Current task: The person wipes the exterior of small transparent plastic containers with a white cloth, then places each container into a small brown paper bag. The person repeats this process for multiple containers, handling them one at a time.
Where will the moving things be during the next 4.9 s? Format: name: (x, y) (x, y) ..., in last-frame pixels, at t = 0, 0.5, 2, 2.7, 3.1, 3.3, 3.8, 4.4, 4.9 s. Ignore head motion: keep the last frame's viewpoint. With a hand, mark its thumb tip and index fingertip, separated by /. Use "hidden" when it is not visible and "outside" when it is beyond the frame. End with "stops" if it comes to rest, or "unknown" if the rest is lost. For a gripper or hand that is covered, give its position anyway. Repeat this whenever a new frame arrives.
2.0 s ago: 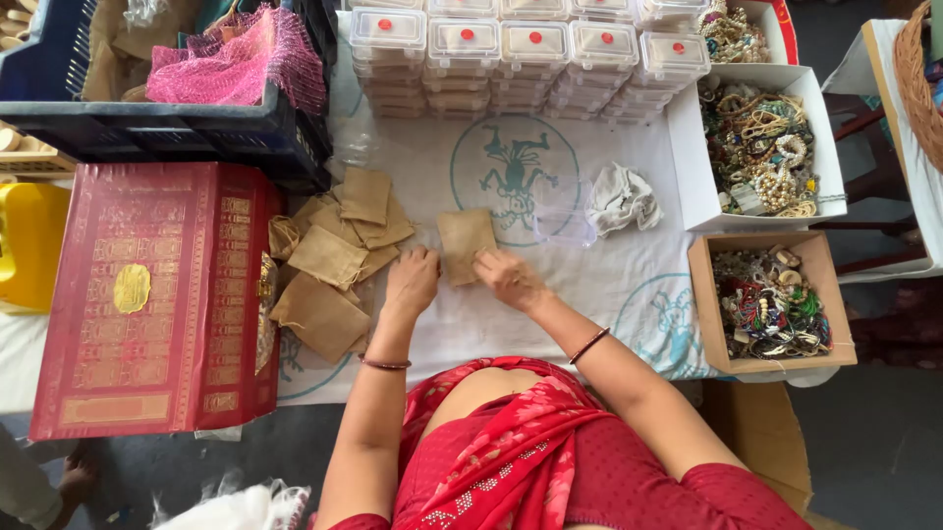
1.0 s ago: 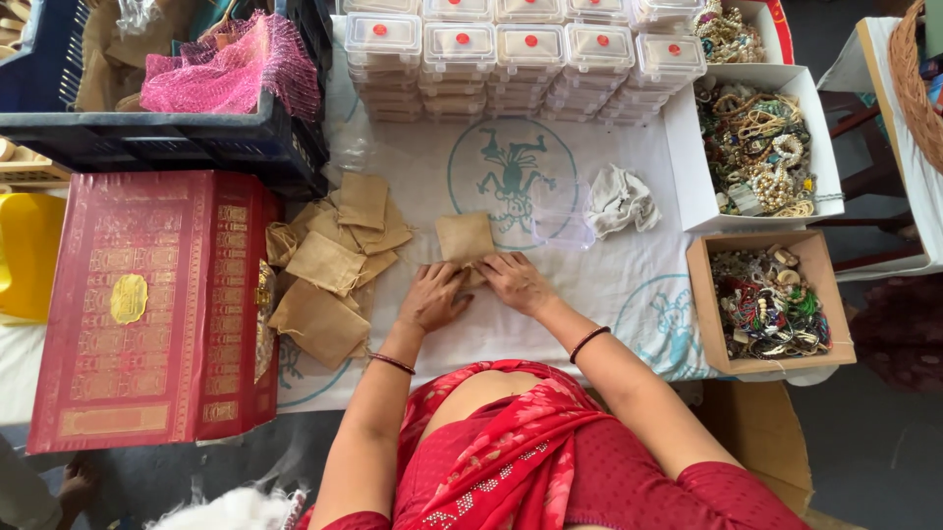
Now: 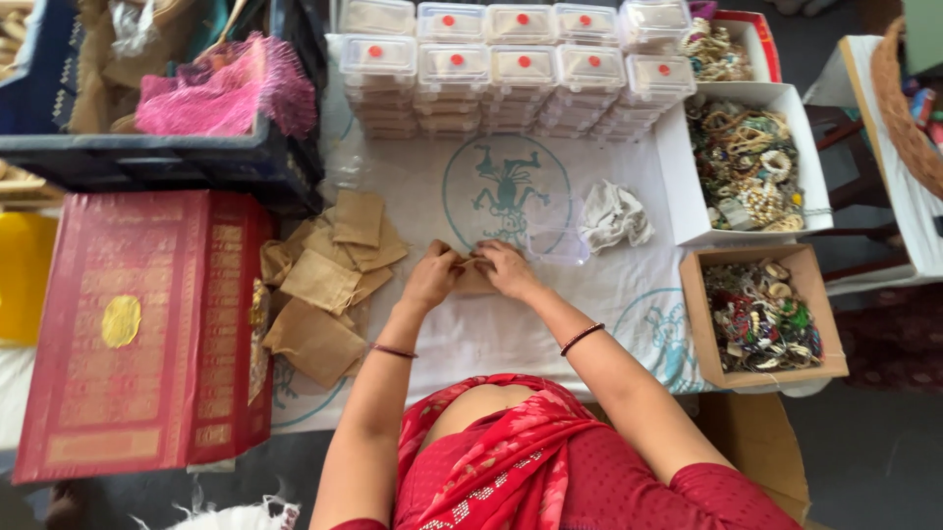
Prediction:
small brown fabric pouch: (471, 272) (537, 229) (513, 257) (509, 259) (520, 254) (515, 254) (513, 257) (573, 157) (607, 47)
clear plastic container: (558, 244) (558, 244) (519, 251) (514, 253) (519, 253) (515, 253) (513, 255) (570, 156) (606, 45)
left hand: (461, 269)/(462, 258) (512, 241)/(506, 220) (497, 285)/(492, 259) (506, 283)/(503, 273) (497, 285)/(505, 265) (498, 287)/(508, 264) (497, 291)/(500, 264) (496, 292)/(498, 254) (498, 289)/(495, 250)
right hand: (480, 263)/(474, 249) (543, 241)/(552, 232) (529, 269)/(523, 264) (519, 254)/(527, 238) (558, 213)/(545, 215) (531, 276)/(534, 260) (529, 282)/(527, 265) (572, 182)/(564, 177) (608, 67)/(605, 60)

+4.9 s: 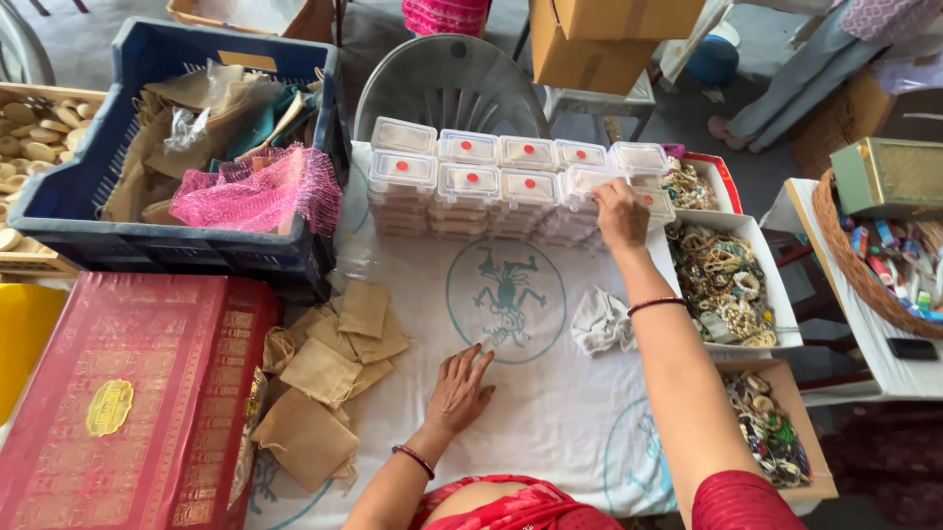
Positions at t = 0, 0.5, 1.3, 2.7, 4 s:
small brown fabric pouch: (594, 181) (590, 159) (581, 155) hidden hidden
clear plastic container: (594, 181) (590, 159) (581, 156) hidden hidden
left hand: (491, 391)/(490, 352) (493, 390)/(490, 352) (491, 394)/(487, 368) (484, 398)/(481, 374) (502, 500)/(509, 452)
right hand: (595, 197)/(592, 192) (592, 176)/(587, 167) (568, 372)/(574, 367) outside outside

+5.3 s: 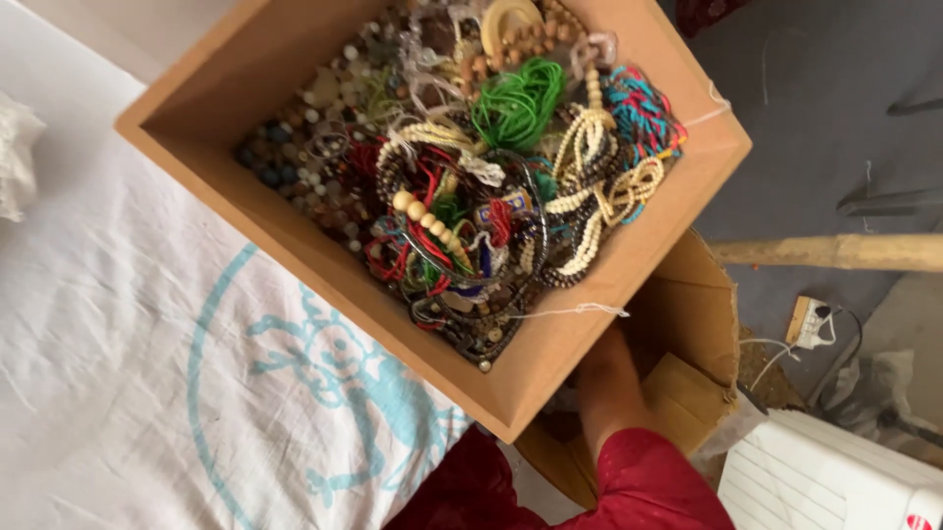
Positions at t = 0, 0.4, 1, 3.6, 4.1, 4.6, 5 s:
white wiping cloth: (12, 155) (12, 155) (12, 155) (12, 155) (225, 33) (72, 331) (89, 232)
right hand: (547, 383)/(553, 369) (531, 365)/(535, 354) (485, 333)/(490, 328) outside (63, 172)/outside outside outside

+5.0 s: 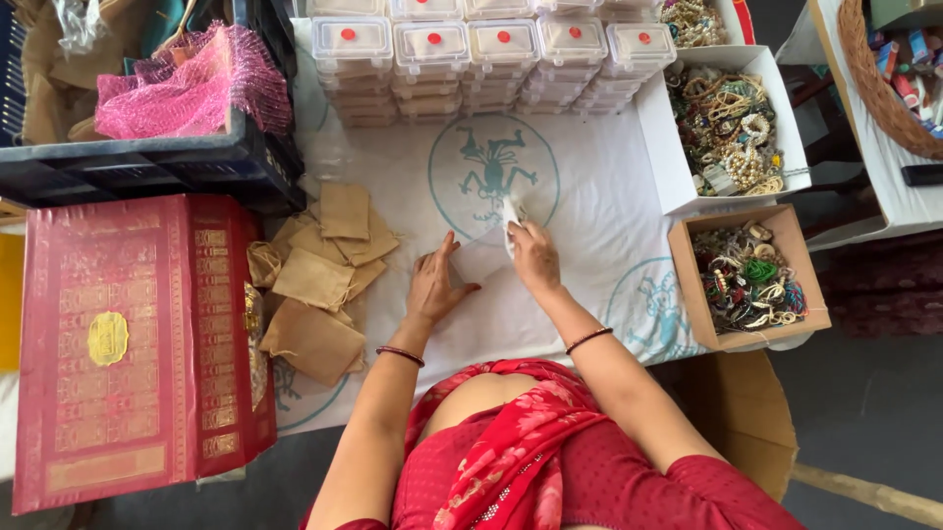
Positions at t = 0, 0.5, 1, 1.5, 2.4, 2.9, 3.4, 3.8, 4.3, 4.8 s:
clear plastic container with red sticker: (479, 259) (465, 265) (464, 263) (463, 263) (500, 220) (494, 212) (474, 255) (458, 259) stops
white wiping cloth: (513, 224) (476, 242) (481, 230) (485, 246) (532, 203) (517, 202) (493, 212) (461, 243) (475, 232) (487, 244)
left hand: (478, 291)/(445, 230) (475, 286)/(435, 227) (471, 287)/(435, 228) (464, 283)/(434, 227) (491, 261)/(470, 209) (493, 269)/(451, 211) (479, 282)/(453, 232) (462, 278)/(428, 225) (466, 280)/(431, 225) (470, 280)/(429, 225)
right hand: (505, 244)/(501, 226) (469, 253)/(465, 228) (464, 253)/(466, 237) (459, 273)/(451, 247) (542, 203)/(544, 187) (492, 227)/(519, 201) (495, 227)/(488, 220) (457, 271)/(453, 258) (474, 259)/(465, 247) (502, 262)/(494, 257)

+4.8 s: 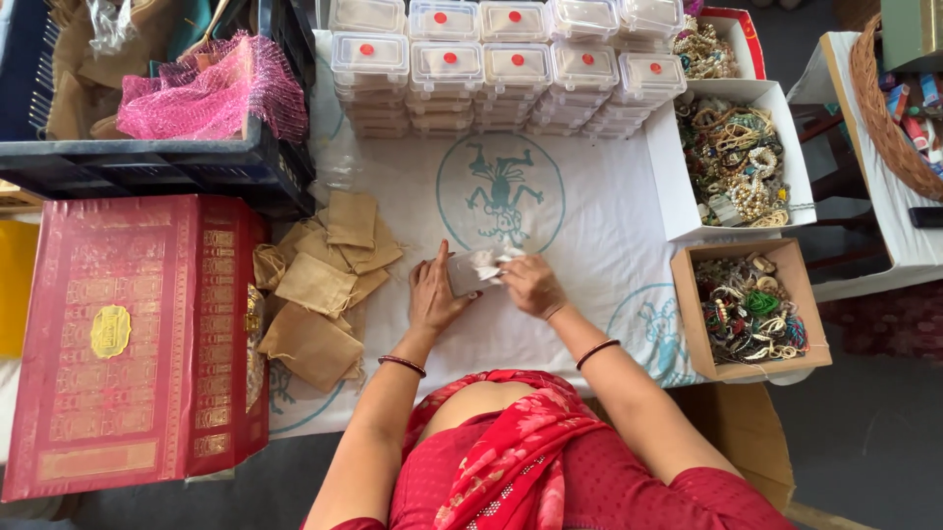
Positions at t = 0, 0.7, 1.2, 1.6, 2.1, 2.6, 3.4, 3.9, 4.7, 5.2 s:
white wiping cloth: (497, 262) (458, 237) (484, 253) (487, 245) (493, 214) (479, 258) (520, 256) (489, 264) (485, 243) (479, 246)
right hand: (510, 280)/(502, 275) (458, 263)/(459, 233) (491, 278)/(484, 251) (455, 284)/(465, 249) (473, 256)/(492, 216) (471, 308)/(464, 280) (500, 287)/(501, 265) (481, 294)/(478, 287) (478, 263)/(471, 258) (467, 279)/(450, 253)

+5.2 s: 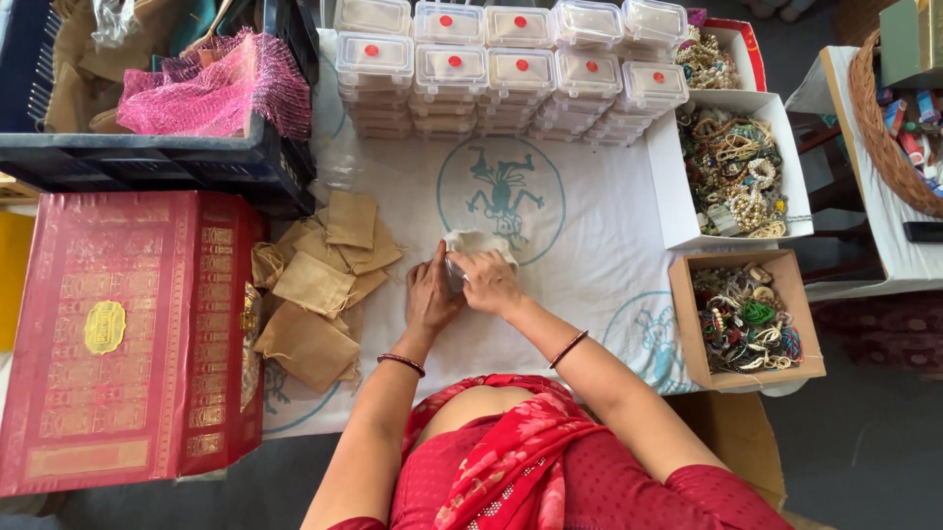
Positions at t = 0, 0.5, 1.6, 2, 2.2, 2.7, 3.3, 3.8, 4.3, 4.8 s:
white wiping cloth: (479, 247) (479, 261) (499, 237) (485, 241) (485, 250) (504, 251) (482, 245) (478, 228) (458, 234) (484, 261)
right hand: (466, 281)/(450, 254) (484, 288)/(463, 281) (499, 262)/(492, 252) (475, 268)/(468, 260) (474, 279)/(460, 276) (523, 271)/(507, 268) (482, 266)/(477, 238) (472, 253)/(479, 218) (451, 257)/(455, 219) (466, 287)/(462, 265)

